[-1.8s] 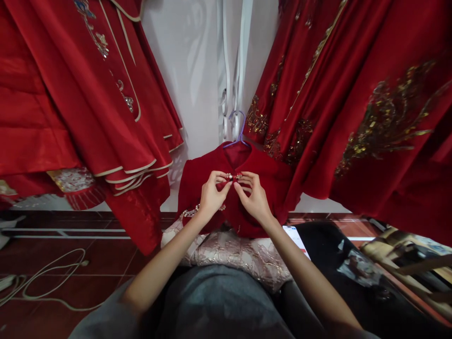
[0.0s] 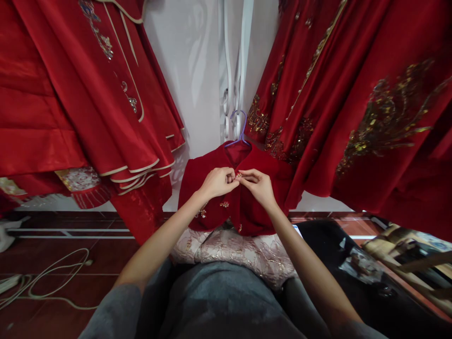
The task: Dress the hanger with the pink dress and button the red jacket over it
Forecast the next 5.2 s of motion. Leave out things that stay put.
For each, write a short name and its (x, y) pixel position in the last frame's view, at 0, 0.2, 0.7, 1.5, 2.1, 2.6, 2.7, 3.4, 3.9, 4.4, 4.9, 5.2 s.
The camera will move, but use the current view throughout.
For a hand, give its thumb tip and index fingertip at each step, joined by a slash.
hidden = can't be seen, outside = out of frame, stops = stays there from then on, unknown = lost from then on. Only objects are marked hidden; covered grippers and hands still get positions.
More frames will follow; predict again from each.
left hand: (236, 182)/(234, 183) (235, 183)/(236, 184) (226, 204)/(224, 195) (209, 197)/(208, 194) (212, 195)/(212, 196) (211, 194)/(210, 194) (211, 194)/(210, 192) (213, 196)/(216, 193) (214, 197)/(214, 192) (210, 197)/(209, 192) (210, 216)/(206, 212) (208, 220)/(207, 217)
right hand: (238, 179)/(239, 174) (238, 179)/(239, 174) (239, 186)/(240, 183) (225, 199)/(226, 195) (223, 197)/(224, 196) (218, 192)/(219, 190) (218, 193)/(219, 191) (219, 193)/(219, 191) (218, 192)/(218, 191) (220, 197)/(218, 194) (234, 224)/(235, 221) (229, 226)/(232, 219)

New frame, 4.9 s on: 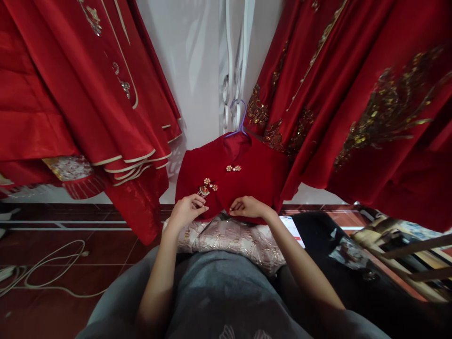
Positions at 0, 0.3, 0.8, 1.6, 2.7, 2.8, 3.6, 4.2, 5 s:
left hand: (208, 208)/(204, 204) (206, 211)/(205, 208) (210, 210)/(208, 207) (191, 198)/(186, 197) (213, 212)/(211, 209) (213, 212)/(211, 209) (208, 194)/(205, 192) (215, 186)/(214, 184) (238, 170)/(237, 170)
right hand: (232, 215)/(232, 212) (227, 217)/(230, 211) (212, 205)/(212, 203) (238, 188)/(236, 186) (213, 213)/(220, 208) (214, 212)/(220, 208) (217, 215)/(223, 210) (228, 213)/(232, 209) (247, 200)/(245, 198)

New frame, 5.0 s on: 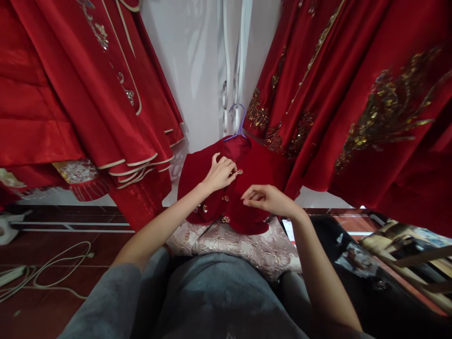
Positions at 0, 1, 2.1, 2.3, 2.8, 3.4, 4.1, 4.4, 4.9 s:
red velvet jacket: (234, 186) (237, 171) (234, 190) stops
pink brocade dress: (230, 244) (230, 244) (230, 221) (231, 227) (235, 225) (236, 226) (238, 225) (231, 221) (230, 219)
left hand: (237, 173)/(236, 173) (193, 149)/(195, 138) (187, 171)/(182, 178) (209, 181)/(205, 188) (240, 191)/(237, 192) (234, 192)/(233, 195) (245, 192)/(244, 195) (198, 166)/(199, 169) (178, 168)/(178, 173)
right hand: (245, 203)/(243, 201) (255, 153)/(272, 155) (292, 178)/(289, 178) (276, 190)/(274, 191) (292, 163)/(288, 160) (304, 171)/(300, 168) (273, 154)/(269, 152) (276, 153)/(274, 151) (275, 153)/(274, 151)

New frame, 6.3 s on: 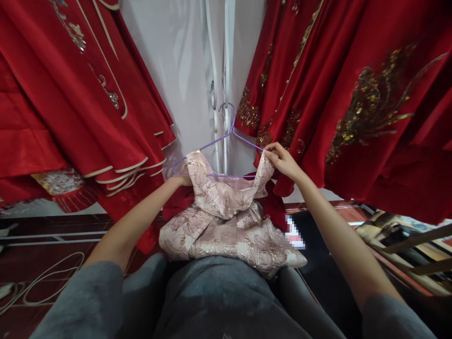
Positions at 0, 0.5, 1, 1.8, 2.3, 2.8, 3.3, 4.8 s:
red velvet jacket: (226, 193) (225, 190) (223, 185) (222, 177) (221, 171) (224, 167) (228, 165) (228, 185)
pink brocade dress: (227, 220) (228, 219) (228, 219) (226, 242) stops
purple hanger: (230, 143) (230, 143) (228, 143) (229, 134) stops
right hand: (266, 152)/(265, 152) (265, 150)/(265, 155) (252, 144)/(263, 157) unknown

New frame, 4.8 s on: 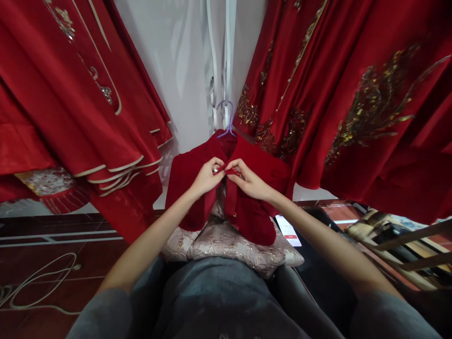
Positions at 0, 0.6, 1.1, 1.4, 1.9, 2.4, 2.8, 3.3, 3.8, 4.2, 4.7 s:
left hand: (225, 170)/(222, 167) (223, 173)/(218, 169) (224, 173)/(222, 172) (229, 175)/(225, 173) (228, 177)/(224, 175) (228, 177)/(226, 177) (229, 178)/(230, 178) (225, 186)/(225, 189) (248, 210)/(240, 197) (230, 191)/(228, 198) (220, 194)/(218, 195)
right hand: (230, 174)/(229, 170) (230, 173)/(227, 167) (228, 172)/(226, 168) (229, 169)/(226, 166) (230, 171)/(227, 167) (228, 173)/(228, 168) (229, 174)/(230, 168) (243, 191)/(245, 179) (255, 182)/(256, 176) (250, 187)/(254, 182) (218, 206)/(222, 195)

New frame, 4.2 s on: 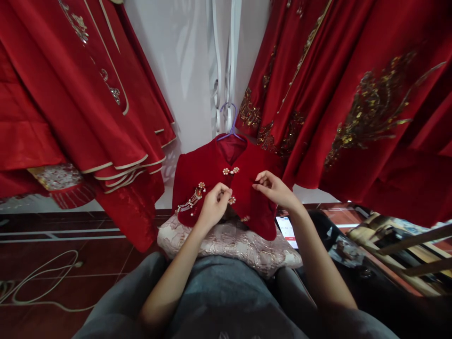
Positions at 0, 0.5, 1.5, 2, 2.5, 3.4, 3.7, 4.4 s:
left hand: (232, 191)/(230, 198) (222, 193)/(220, 195) (205, 188)/(198, 189) (207, 190)/(205, 186) (194, 198)/(192, 195) (209, 220)/(210, 216) (210, 216)/(208, 214) (196, 205)/(193, 201)
right hand: (251, 187)/(255, 183) (220, 205)/(224, 195) (212, 187)/(209, 184) (210, 187)/(207, 184) (222, 195)/(217, 193) (214, 216)/(212, 212) (212, 213)/(211, 210) (217, 205)/(217, 202)

